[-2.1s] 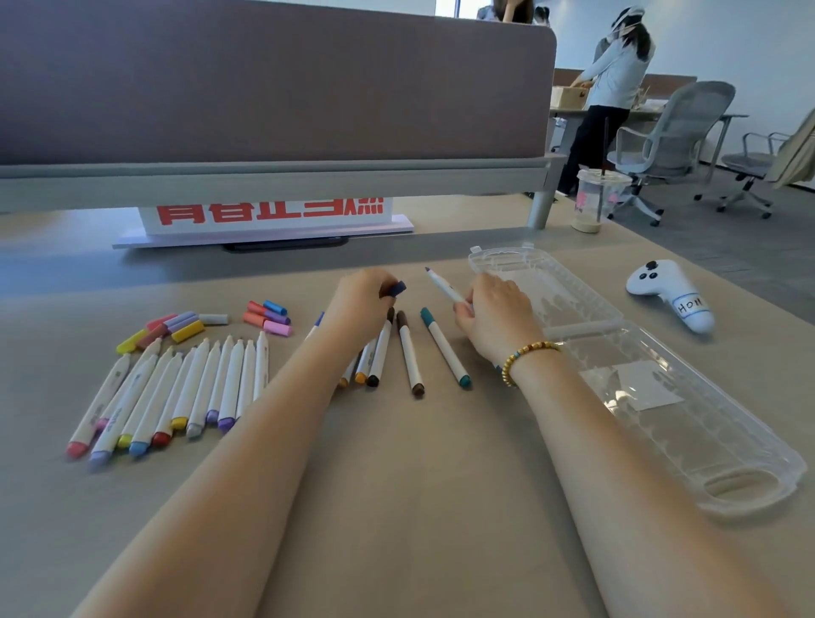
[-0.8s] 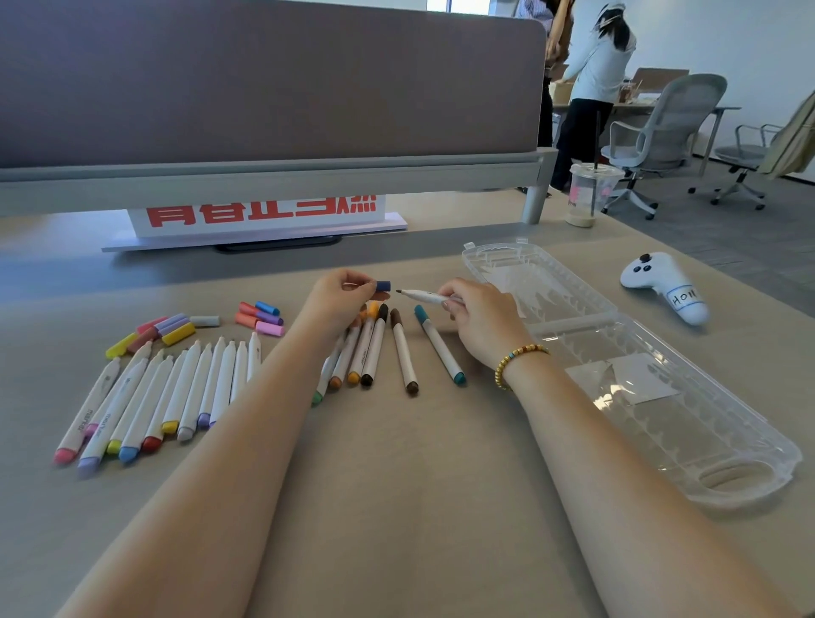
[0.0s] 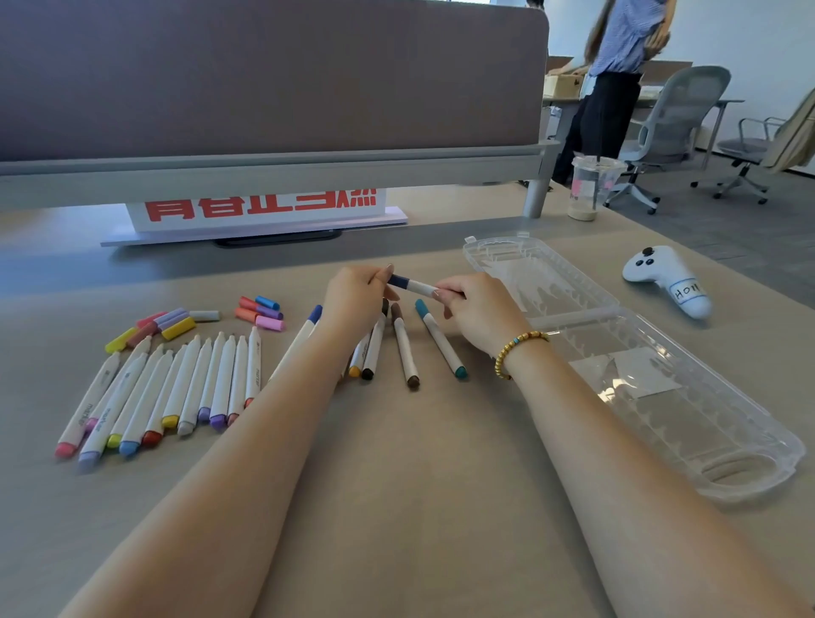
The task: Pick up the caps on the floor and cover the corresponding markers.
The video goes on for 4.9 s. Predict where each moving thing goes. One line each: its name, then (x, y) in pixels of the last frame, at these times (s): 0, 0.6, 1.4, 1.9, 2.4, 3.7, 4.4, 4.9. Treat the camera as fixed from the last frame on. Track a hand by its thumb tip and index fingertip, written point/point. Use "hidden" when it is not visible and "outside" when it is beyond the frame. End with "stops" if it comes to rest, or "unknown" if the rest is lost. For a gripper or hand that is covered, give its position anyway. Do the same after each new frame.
white marker with navy end: (429, 291) (444, 311) (442, 326) (441, 335) stops
navy marker cap: (397, 280) (429, 298) (423, 301) stops
white marker with orange end: hidden hidden hidden (257, 368) (257, 368) (102, 343) (145, 317) (152, 320)
orange marker cap: (246, 315) (246, 315) (246, 315) (246, 315) (246, 315) (246, 315) (238, 312) (241, 275)
left hand: (387, 263)/(396, 283) (326, 289)/(331, 282) (281, 320)/(299, 303) (119, 340)/(154, 323) (162, 339)/(182, 327) (109, 330)/(122, 350) (132, 326)/(149, 325) (160, 333)/(184, 336)
right hand: (437, 282)/(430, 300) (452, 302)/(458, 308) (381, 304)/(386, 300) (256, 331)/(254, 325) (253, 344)/(283, 343) (253, 294)/(252, 296) (235, 303)/(253, 296) (245, 275)/(249, 269)

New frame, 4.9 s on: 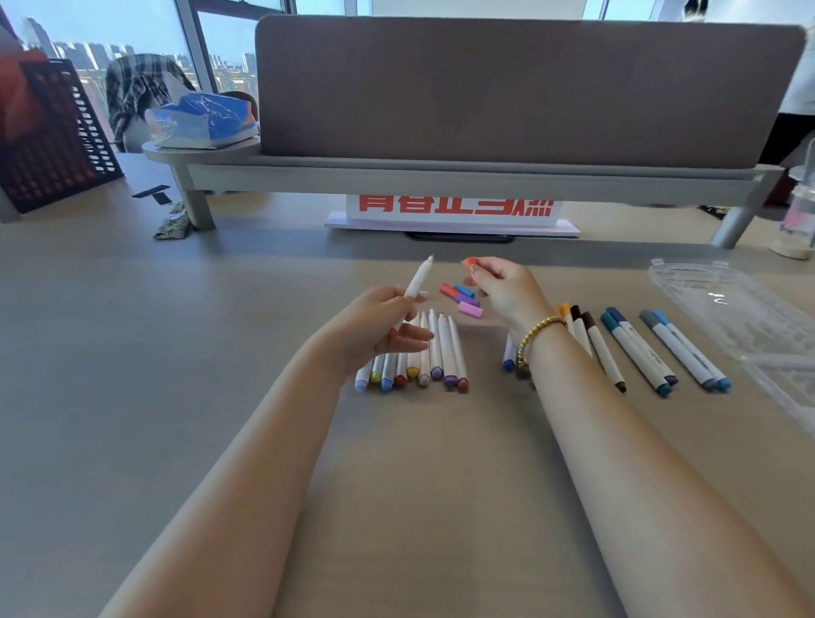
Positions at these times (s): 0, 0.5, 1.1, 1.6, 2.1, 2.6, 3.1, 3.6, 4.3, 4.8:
white marker with orange end: (413, 289) (456, 303) (458, 311) (461, 293) (482, 363) stops
orange marker cap: (470, 264) (492, 281) (488, 282) (482, 260) (471, 312) (467, 318) stops
white marker with red end: (401, 368) (401, 368) (401, 368) (401, 368) (401, 368) (401, 368) (403, 339) (400, 307) (427, 304) (437, 308)
red marker cap: (448, 292) (448, 292) (448, 292) (448, 292) (448, 292) (448, 292) (447, 290) (443, 269) (471, 271) (477, 279)
left hand: (415, 300)/(426, 306) (445, 305)/(458, 320) (445, 312)/(459, 329) (445, 288)/(454, 314) (347, 316)/(344, 320) (411, 331)/(399, 332) (402, 333)/(389, 342) (403, 301)/(395, 319) (420, 300)/(431, 313) (421, 306)/(431, 325)
right hand: (475, 264)/(469, 260) (501, 273)/(494, 273) (497, 269)/(482, 273) (478, 262)/(475, 252) (464, 300)/(475, 297) (469, 298)/(472, 301) (457, 276)/(458, 269) (433, 261)/(439, 269) (474, 270)/(466, 273) (488, 259)/(471, 270)

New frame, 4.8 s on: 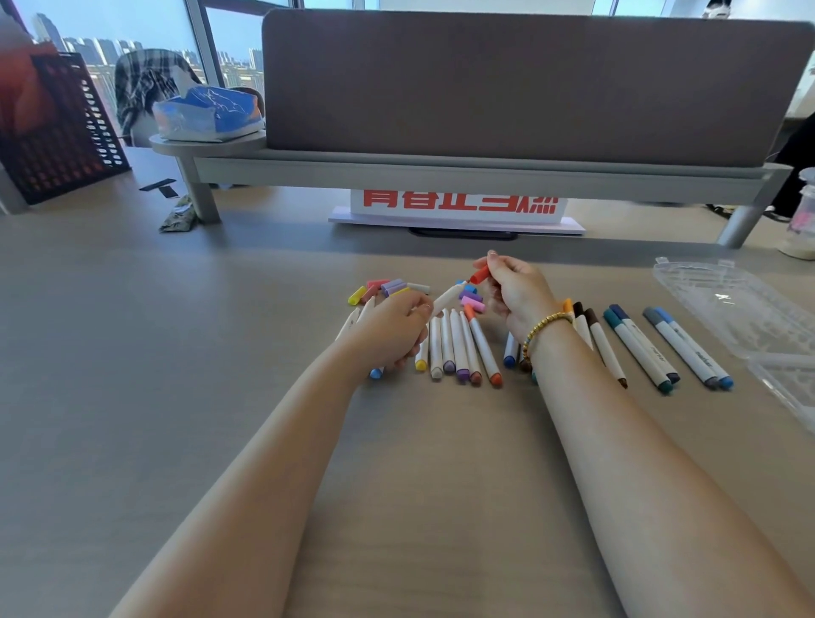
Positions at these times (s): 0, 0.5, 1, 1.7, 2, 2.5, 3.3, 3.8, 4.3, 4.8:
white marker with red end: (439, 302) (425, 298) (415, 311) (399, 332) (391, 342) stops
red marker cap: (480, 274) (442, 282) (428, 289) (408, 298) (398, 302) stops
white marker with golden yellow end: (423, 349) (423, 349) (423, 349) (432, 321) (386, 296) (362, 299) (373, 305) (399, 327) (400, 316) (394, 304)
golden yellow marker cap: (401, 294) (401, 294) (401, 294) (401, 294) (401, 294) (397, 293) (430, 259) (443, 273) (426, 281) (413, 285)
left hand: (424, 299)/(433, 319) (414, 292)/(425, 315) (395, 317)/(393, 289) (424, 329)/(411, 338) (387, 299)/(376, 319) (372, 300)/(373, 315) (381, 308)/(387, 322) (416, 311)/(414, 327) (412, 300)/(418, 325) (393, 293)/(399, 327)
right hand: (492, 254)/(474, 265) (451, 267)/(434, 276) (473, 278)/(468, 263) (479, 278)/(464, 271) (470, 276)/(455, 271) (403, 290)/(397, 284) (435, 257)/(430, 244) (451, 265)/(441, 271) (433, 269)/(421, 273) (420, 270)/(407, 279)

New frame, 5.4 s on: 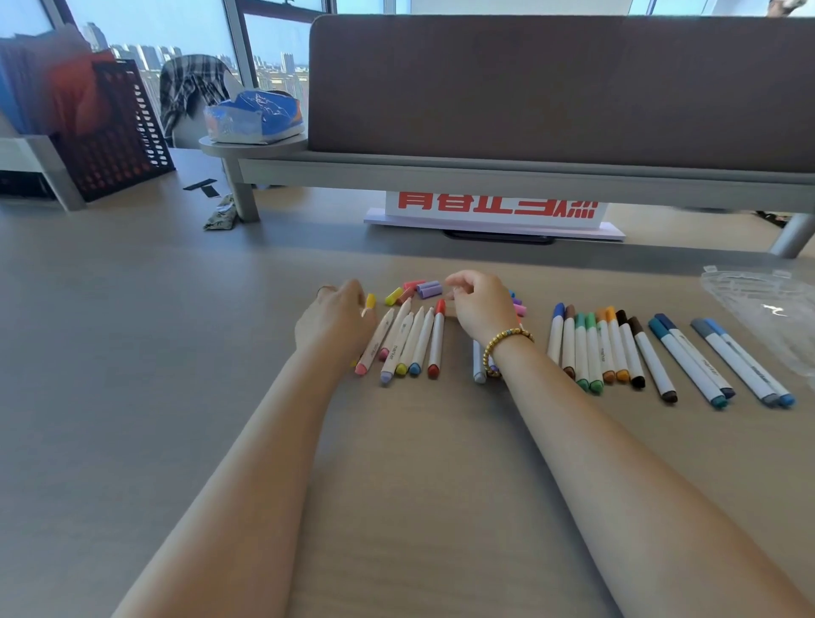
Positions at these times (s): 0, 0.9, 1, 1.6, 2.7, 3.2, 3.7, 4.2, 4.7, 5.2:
white marker with golden yellow end: (363, 319) (356, 343) stops
white marker with lemon yellow end: (411, 342) (355, 290) (352, 289) (350, 298) (394, 289) (409, 295) (401, 292) (339, 313) hidden hidden
lemon yellow marker cap: (393, 296) (393, 296) (393, 296) (398, 302) (454, 266) (453, 272) (428, 277) (348, 298) hidden hidden
white marker with pink end: (395, 330) (395, 330) (395, 330) (395, 330) (395, 330) (395, 330) (395, 330) (395, 330) (395, 330) (423, 319)
left hand: (373, 298)/(361, 301) (365, 298)/(361, 312) (362, 298)/(358, 313) (363, 301)/(364, 316) (398, 288)/(411, 307) (409, 295)/(421, 310) (405, 284)/(388, 312) (337, 312)/(331, 321) (401, 294)/(404, 299) (417, 325)/(399, 330)
right hand: (461, 283)/(448, 273) (409, 279)/(394, 277) (397, 284)/(379, 287) (401, 288)/(400, 287) (458, 262)/(452, 266) (465, 254)/(447, 262) (437, 263)/(423, 265) (469, 262)/(462, 246) (498, 277)/(481, 274) (506, 274)/(487, 275)

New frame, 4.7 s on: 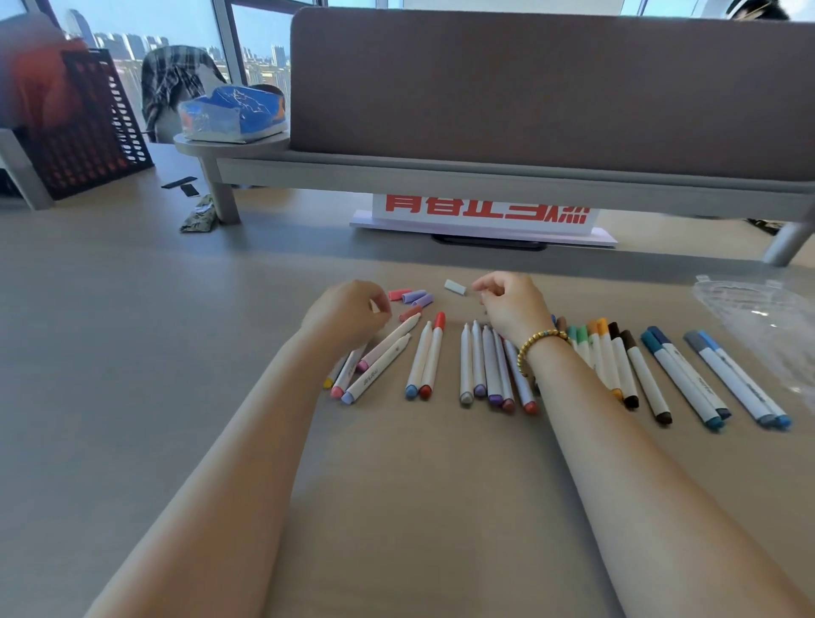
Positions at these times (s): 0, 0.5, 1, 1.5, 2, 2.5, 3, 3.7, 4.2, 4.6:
white marker with pink end: (390, 342) (405, 338) (390, 295) (408, 313) (432, 319) (436, 320) (390, 318) (372, 372) stops
pink marker cap: (502, 320) (502, 320) (502, 320) (496, 316) (487, 286) (471, 290) (405, 270) (406, 330) stops
white marker with coral end: (348, 370) (348, 370) (348, 370) (348, 370) (348, 370) (348, 370) (348, 370) (350, 360) (360, 324) (351, 311)
coral marker cap: (399, 294) (399, 294) (399, 294) (399, 294) (399, 294) (399, 294) (399, 294) (399, 294) (395, 295) (400, 269)
left hand: (385, 305)/(388, 309) (402, 338)/(383, 342) (393, 291)/(389, 313) (414, 309)/(406, 328) (433, 323)/(428, 334) (436, 322)/(439, 335) (407, 294)/(398, 317) (360, 330)/(350, 336) (368, 305)/(354, 322) (356, 287)/(352, 311)
right hand: (486, 287)/(469, 283) (495, 284)/(476, 285) (520, 292)/(507, 286) (491, 312)/(499, 314) (500, 279)/(475, 283) (483, 275)/(458, 283) (438, 262)/(426, 242) (452, 290)/(433, 281) (397, 287)/(395, 280) (394, 265)/(398, 266)

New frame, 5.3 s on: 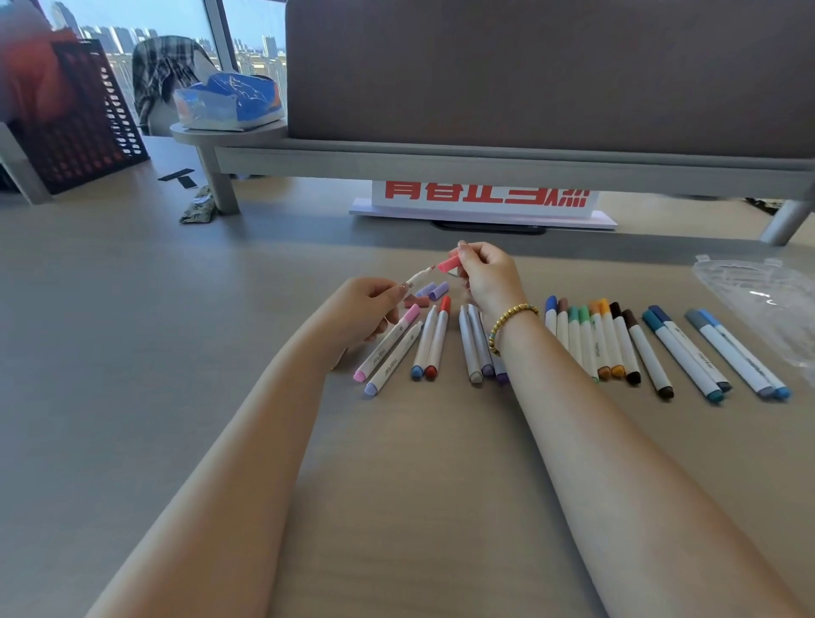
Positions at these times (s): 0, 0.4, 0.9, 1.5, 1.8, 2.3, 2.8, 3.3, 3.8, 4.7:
white marker with coral end: (407, 287) (410, 290) (408, 290) (410, 290) (375, 316) (356, 369) (356, 369) (356, 369) (356, 369) hidden
coral marker cap: (450, 264) (439, 266) (445, 268) (431, 275) (385, 304) (391, 304) (396, 304) hidden hidden hidden
white marker with lavender end: (393, 358) (393, 358) (393, 358) (393, 358) (393, 358) (393, 358) (392, 350) (398, 313) (410, 317) (420, 298)
lavender marker cap: (425, 289) (425, 289) (425, 289) (425, 289) (425, 289) (425, 289) (422, 290) (436, 274) (466, 268) (441, 278)
left hand: (401, 284)/(412, 302) (405, 285)/(416, 303) (405, 287)/(416, 302) (403, 281)/(410, 307) (378, 298)/(360, 329) (413, 324)/(403, 328) (402, 326)/(380, 341) (399, 291)/(386, 311) (430, 290)/(431, 302) (424, 288)/(425, 315)
right hand: (463, 243)/(449, 253) (451, 244)/(439, 254) (456, 246)/(443, 260) (445, 256)/(432, 263) (487, 258)/(471, 250) (481, 269)/(464, 263) (433, 282)/(420, 281) (439, 270)/(444, 269) (480, 250)/(459, 256) (447, 262)/(434, 258)

